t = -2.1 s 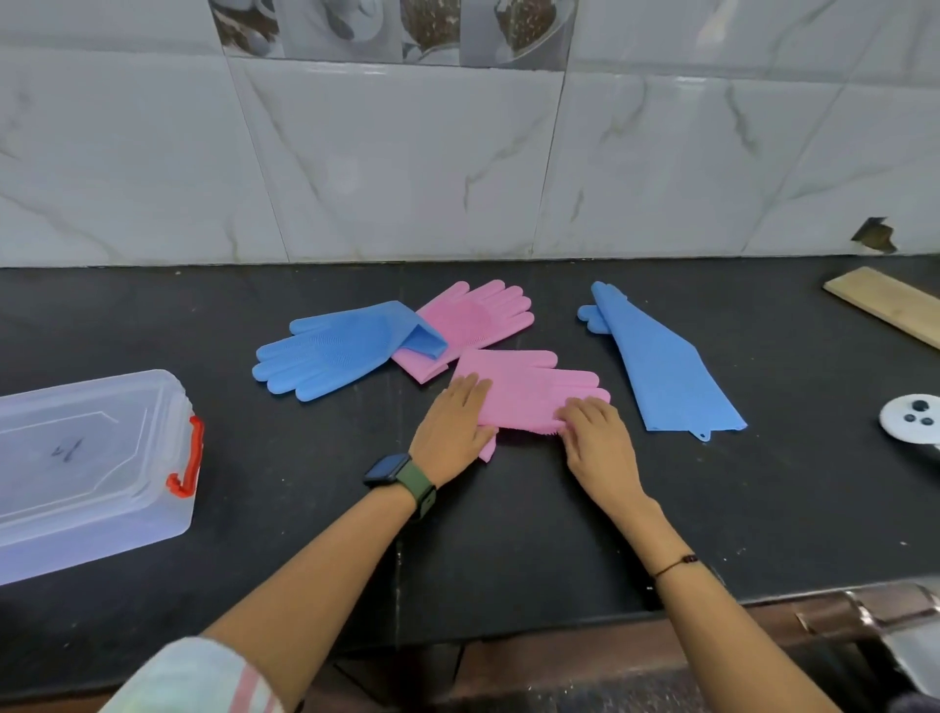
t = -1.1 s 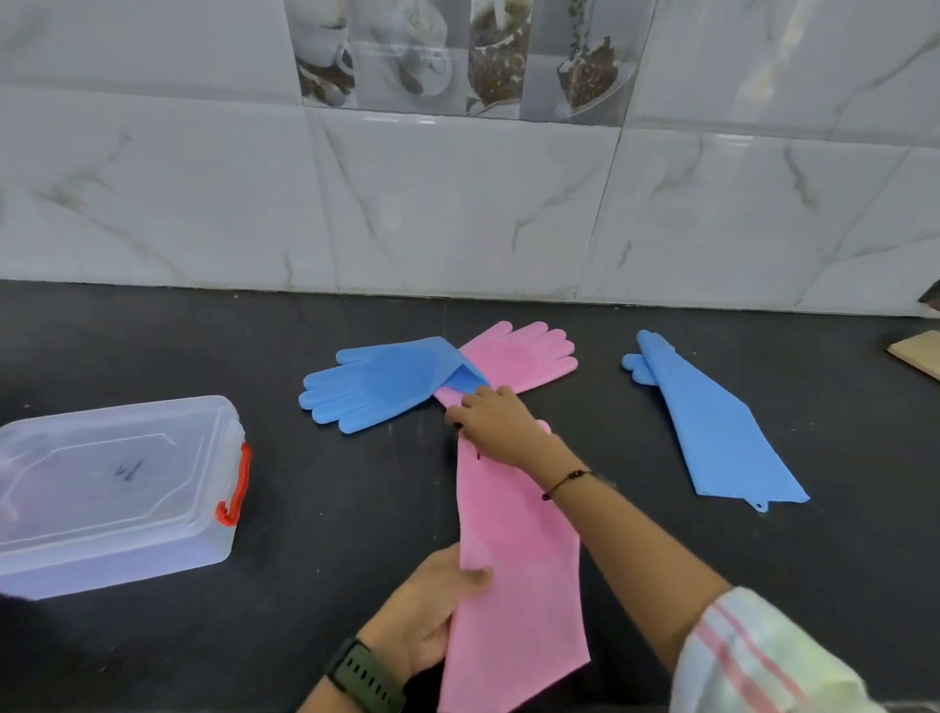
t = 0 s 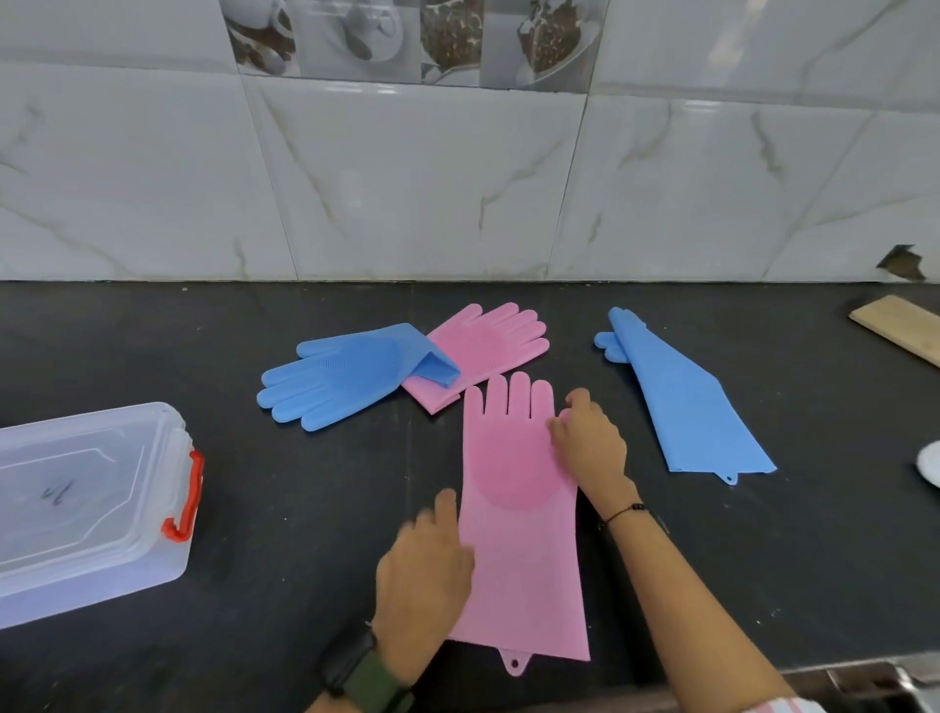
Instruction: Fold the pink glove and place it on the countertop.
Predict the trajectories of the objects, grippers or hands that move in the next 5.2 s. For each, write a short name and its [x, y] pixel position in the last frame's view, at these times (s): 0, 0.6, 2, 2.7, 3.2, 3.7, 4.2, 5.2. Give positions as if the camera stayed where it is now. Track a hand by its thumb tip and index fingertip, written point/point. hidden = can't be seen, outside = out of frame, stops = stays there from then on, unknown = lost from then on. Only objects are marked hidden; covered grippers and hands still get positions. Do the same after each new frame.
pink silicone glove: [519, 522] [537, 535] [524, 485] [524, 485] hidden hidden hidden hidden
pink silicone glove: [482, 345] [482, 345] [510, 256] [558, 340] [563, 530] [522, 515] stops
left hand: [465, 534]/[453, 488] [552, 547]/[523, 509] [532, 331]/[489, 267] [530, 259]/[548, 246] [508, 487]/[537, 469] [491, 433]/[497, 416] [491, 385]/[504, 399] [476, 392]/[469, 400]
right hand: [557, 414]/[568, 405] [515, 433]/[519, 396] [534, 236]/[540, 232] [642, 293]/[615, 331] [656, 493]/[628, 436] [597, 437]/[589, 415] [584, 419]/[575, 415] [580, 408]/[576, 411]

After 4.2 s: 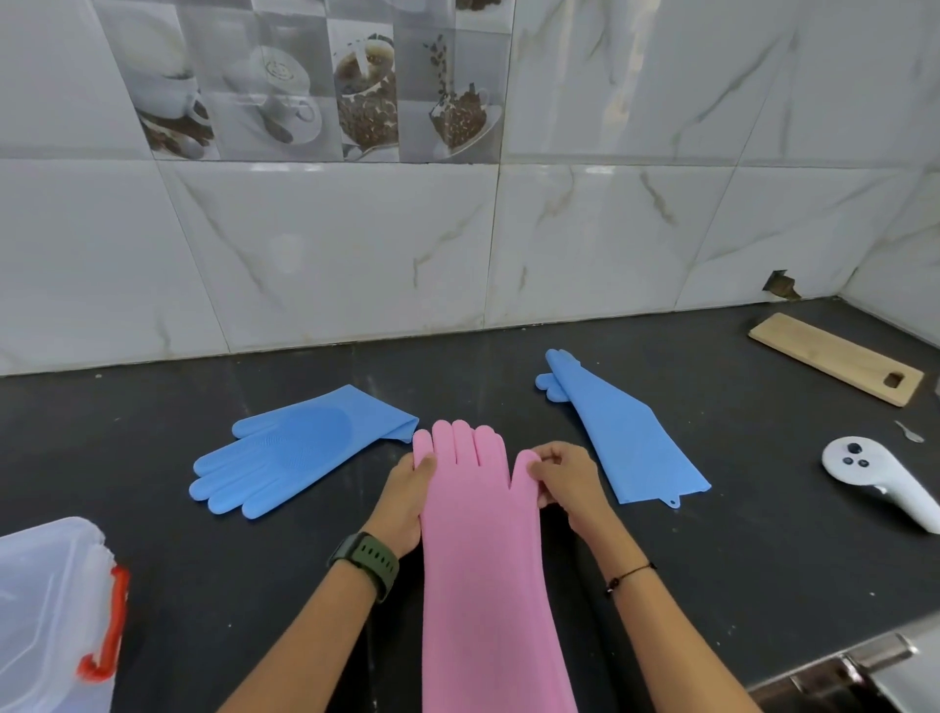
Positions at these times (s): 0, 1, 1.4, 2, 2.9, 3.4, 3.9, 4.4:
pink silicone glove: [482, 573] [482, 573] [481, 575] [491, 579] [490, 577] [490, 573] [479, 494] [477, 491]
left hand: [441, 444]/[455, 456] [428, 451]/[421, 460] [426, 471]/[416, 473] [434, 559]/[432, 578] outside [440, 685]/[449, 674] [421, 533]/[426, 550] [421, 548]/[437, 521]
right hand: [535, 464]/[526, 461] [530, 454]/[527, 456] [528, 483]/[538, 496] [537, 541]/[553, 564] outside/[550, 700] [574, 689]/[550, 677] [547, 514]/[535, 522] [538, 536]/[526, 510]

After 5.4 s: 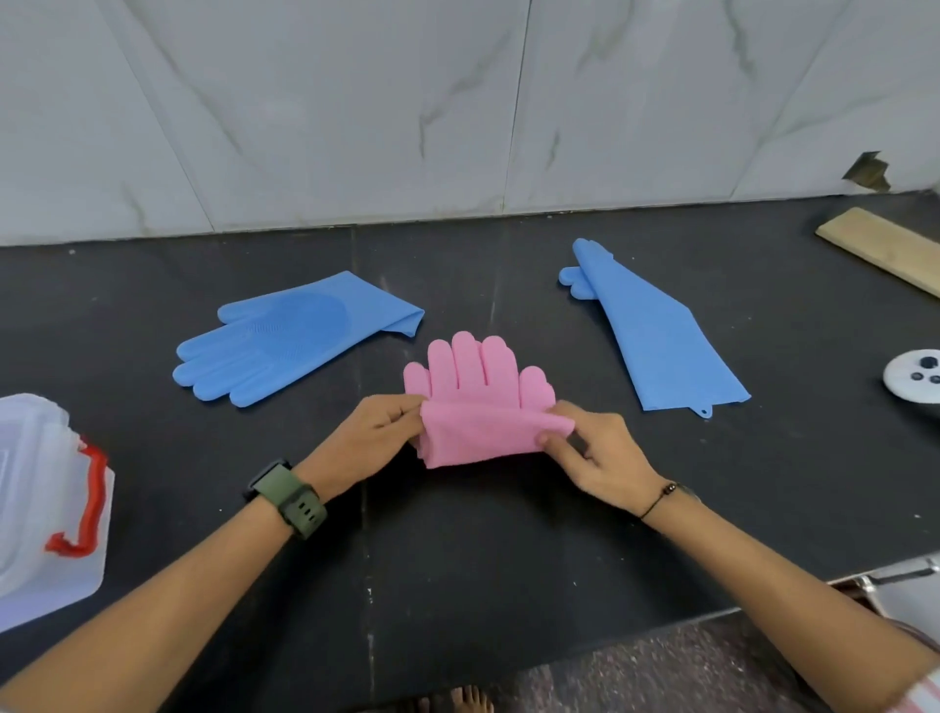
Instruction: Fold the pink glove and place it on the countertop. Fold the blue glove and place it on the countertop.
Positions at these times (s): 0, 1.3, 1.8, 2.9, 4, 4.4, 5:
pink silicone glove: [489, 434] [473, 386] [482, 407] [402, 406] [169, 546] [158, 548] [181, 529]
left hand: [429, 406]/[443, 428] [422, 369]/[399, 333] [465, 371]/[452, 331] [364, 398]/[361, 404] [194, 579]/[168, 540] [256, 491]/[246, 455] [309, 345]/[331, 360]
right hand: [540, 433]/[532, 429] [512, 340]/[528, 336] [471, 367]/[468, 329] [423, 380]/[444, 384] [157, 516]/[133, 468] [324, 362]/[309, 319] [384, 317]/[388, 328]

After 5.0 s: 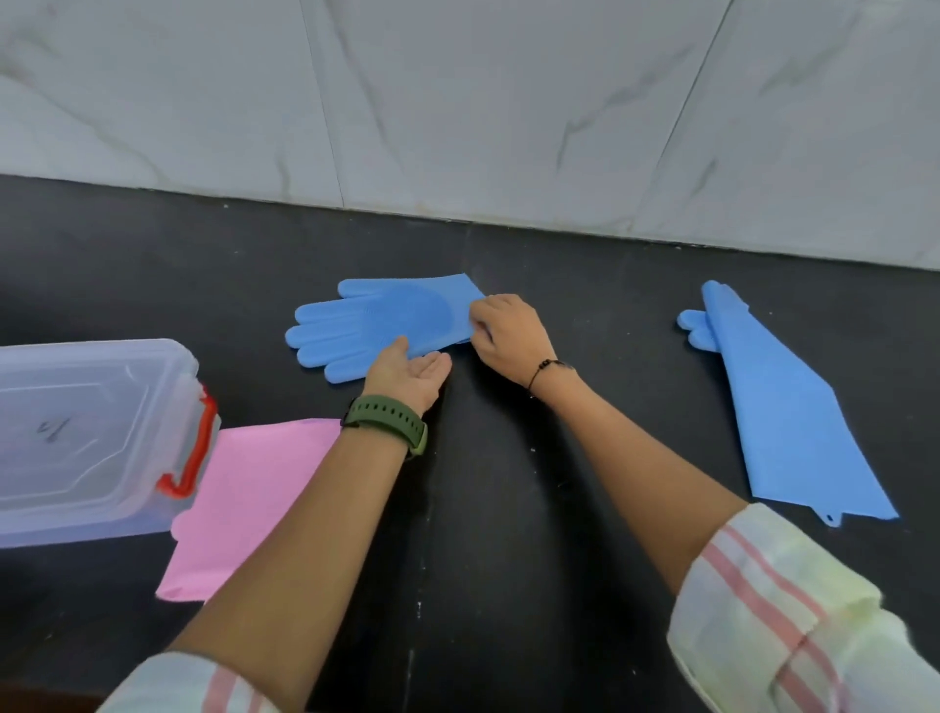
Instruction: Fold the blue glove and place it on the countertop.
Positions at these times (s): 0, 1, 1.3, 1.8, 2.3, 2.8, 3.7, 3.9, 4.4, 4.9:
blue silicone glove: [397, 319] [504, 388] [544, 496] [492, 510] [493, 530] [493, 544] stops
blue silicone glove: [786, 412] [786, 412] [786, 412] [786, 412] [786, 412] [786, 412] [777, 394] [762, 350] [549, 391] [488, 529]
left hand: [411, 339]/[426, 356] [440, 362]/[447, 310] [462, 399]/[485, 338] [436, 433]/[419, 389] [494, 442]/[482, 392] [590, 415]/[593, 392] [749, 379]/[750, 345] [718, 335]/[714, 299] [502, 372]/[499, 298] [435, 468]/[446, 443]
right hand: [486, 325]/[488, 337] [557, 356]/[532, 341] [592, 446]/[569, 376] [554, 483]/[549, 442] [512, 439]/[527, 392] [723, 378]/[751, 387] [797, 418]/[800, 416] [789, 379]/[788, 365] [591, 419]/[560, 328] [556, 461]/[543, 495]

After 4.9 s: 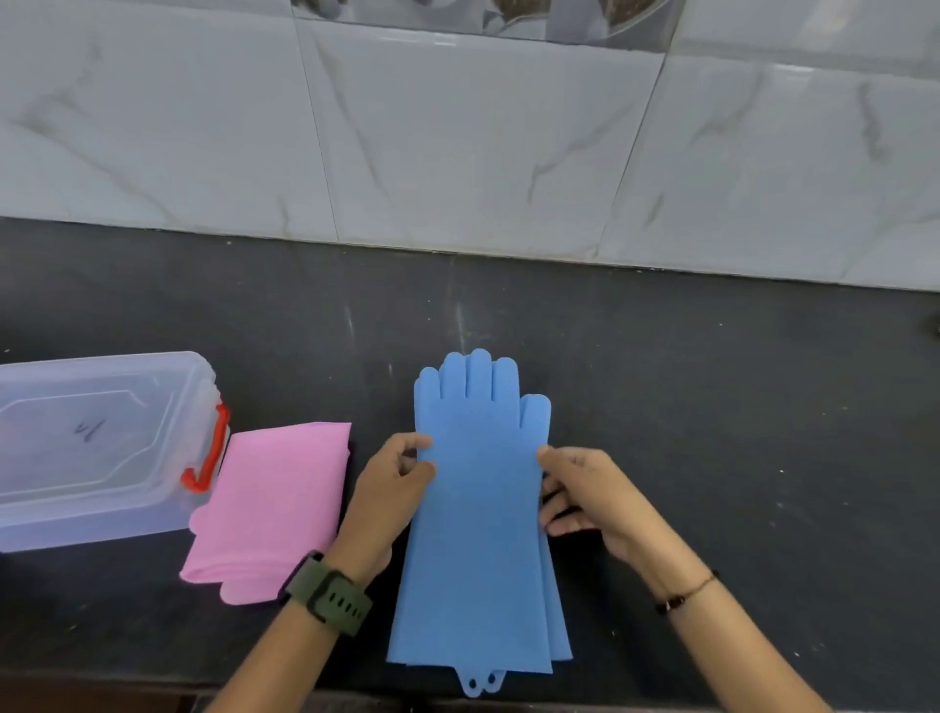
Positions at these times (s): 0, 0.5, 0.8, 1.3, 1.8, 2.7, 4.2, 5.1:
blue silicone glove: [558, 625] hidden hidden hidden hidden hidden [476, 485] [478, 485]
blue silicone glove: [477, 515] [482, 506] [483, 506] [478, 506] [481, 507] [480, 508] [466, 412] [467, 406]
left hand: [427, 463]/[437, 440] [423, 414]/[410, 421] [426, 425]/[419, 430] [418, 529]/[418, 483] [424, 568]/[424, 512] [413, 555]/[428, 563] [422, 466]/[409, 513] [374, 540]/[415, 488]
right hand: [535, 450]/[525, 482] [533, 397]/[539, 404] [526, 399]/[532, 404] [534, 536]/[543, 503] [557, 553]/[560, 570] [551, 546]/[536, 539] [515, 476]/[550, 493] [559, 491]/[519, 467]

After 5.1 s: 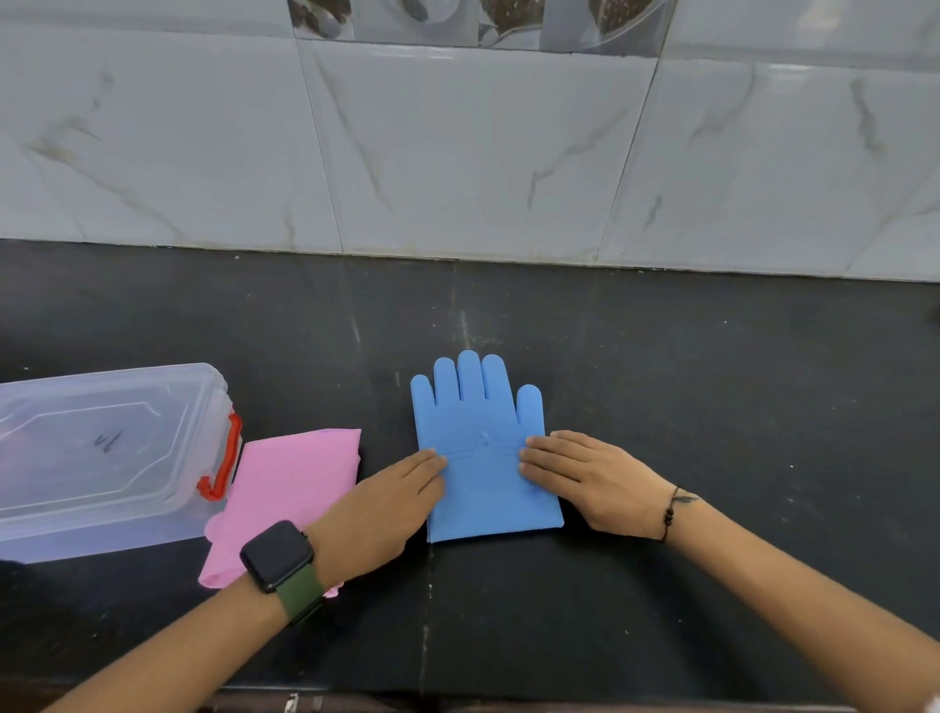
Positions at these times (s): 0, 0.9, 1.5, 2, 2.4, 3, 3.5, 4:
blue silicone glove: [488, 488] [480, 445] [477, 430] [493, 436] [498, 439] [447, 511] [433, 532] [434, 558]
left hand: [386, 545]/[425, 492] [423, 419]/[452, 435] [436, 405]/[421, 428] [475, 411]/[461, 374] [487, 398]/[473, 367] [389, 479]/[390, 491] [380, 503]/[376, 509] [405, 509]/[386, 461]
right hand: [569, 492]/[528, 469] [525, 429]/[520, 428] [523, 403]/[533, 364] [517, 412]/[499, 378] [560, 449]/[574, 445] [462, 456]/[468, 418] [425, 442]/[467, 468] [402, 478]/[389, 438]

